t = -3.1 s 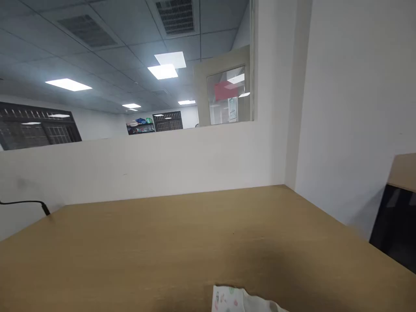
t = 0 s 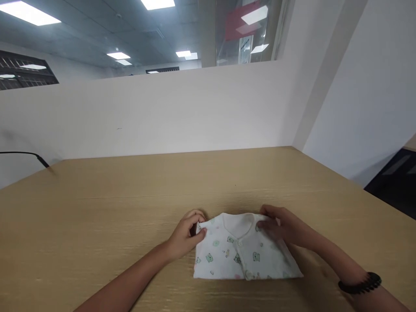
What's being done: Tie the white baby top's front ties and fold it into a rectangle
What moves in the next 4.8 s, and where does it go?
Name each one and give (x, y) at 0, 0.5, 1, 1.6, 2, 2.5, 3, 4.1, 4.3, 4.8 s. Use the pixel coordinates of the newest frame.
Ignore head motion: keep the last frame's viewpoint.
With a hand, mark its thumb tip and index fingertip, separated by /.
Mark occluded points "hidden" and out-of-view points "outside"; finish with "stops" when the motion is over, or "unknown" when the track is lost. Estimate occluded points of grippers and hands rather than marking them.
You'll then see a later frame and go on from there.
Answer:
white patterned baby top: (244, 250) (238, 303) hidden outside outside outside outside outside outside outside
left hand: (209, 230)/(206, 230) (219, 264)/(200, 263) unknown
right hand: (260, 224)/(268, 226) (267, 297)/(244, 269) outside outside outside outside outside outside outside outside

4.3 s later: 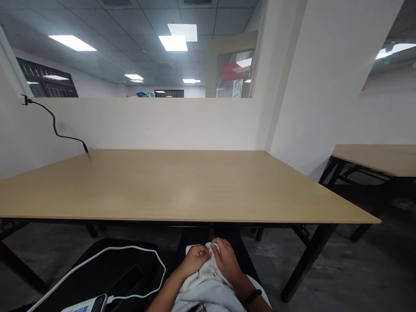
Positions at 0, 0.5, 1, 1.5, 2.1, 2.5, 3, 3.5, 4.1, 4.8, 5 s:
left hand: (214, 253)/(210, 261) (210, 249)/(207, 255) (214, 271)/(210, 260) (209, 251)/(205, 254) (208, 249)/(204, 251) (209, 249)/(205, 251) (208, 249)/(205, 252) (206, 248)/(203, 252) (207, 250)/(204, 254) stops
right hand: (213, 246)/(212, 251) (208, 253)/(207, 248) (214, 252)/(219, 263) (206, 257)/(208, 257) (210, 266)/(208, 263) (210, 260)/(209, 267) (215, 256)/(211, 261) (217, 252)/(216, 256) (212, 261)/(211, 263) (213, 264)/(214, 262) (214, 264)/(213, 262)

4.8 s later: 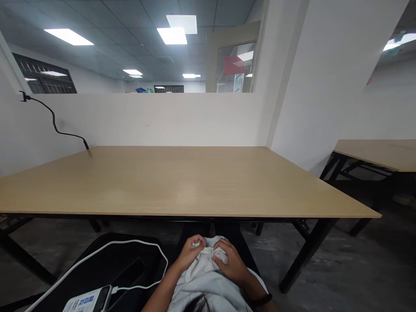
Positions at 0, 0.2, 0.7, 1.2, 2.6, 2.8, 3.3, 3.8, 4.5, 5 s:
white patterned baby top: (205, 262) (205, 261) (206, 262) (210, 259) (208, 229) (204, 223) (175, 232) (193, 239) (220, 254) (216, 212)
left hand: (207, 245)/(205, 248) (207, 245)/(205, 248) (208, 244)/(205, 248) (205, 241)/(205, 241) (190, 193)/(187, 192) (184, 188)/(179, 184) (185, 196)/(187, 193) (181, 197)/(180, 193) (180, 246)/(172, 233) (187, 167)/(177, 176)
right hand: (214, 257)/(215, 255) (215, 257)/(214, 255) (215, 251)/(214, 253) (227, 241)/(225, 241) (243, 199)/(242, 204) (244, 201)/(238, 195) (209, 269)/(205, 232) (228, 225)/(225, 224) (259, 242)/(255, 227) (234, 168)/(248, 174)

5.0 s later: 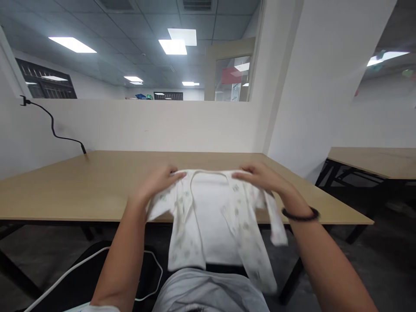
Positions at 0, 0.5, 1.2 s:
white patterned baby top: (213, 218) (208, 197) (209, 194)
left hand: (186, 173)/(176, 181) (180, 190)/(175, 186) (235, 227)/(239, 211)
right hand: (232, 174)/(245, 180) (235, 190)/(237, 185) unknown

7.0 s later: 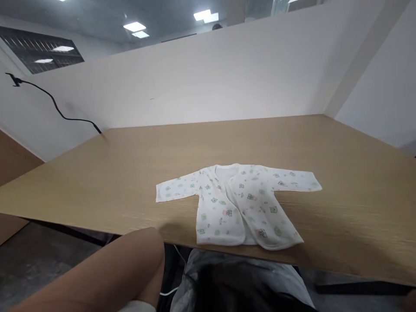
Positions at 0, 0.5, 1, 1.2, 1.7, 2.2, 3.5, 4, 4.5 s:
white patterned baby top: (237, 205) (237, 205) (231, 208) (233, 207) (234, 200) (233, 196) (232, 197) stops

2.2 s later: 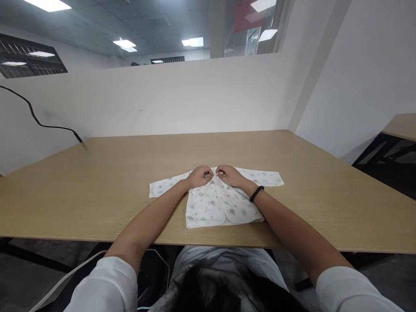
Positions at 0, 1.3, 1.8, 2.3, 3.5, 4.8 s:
white patterned baby top: (218, 199) (217, 201) (214, 203) (215, 202) (214, 204) (209, 203)

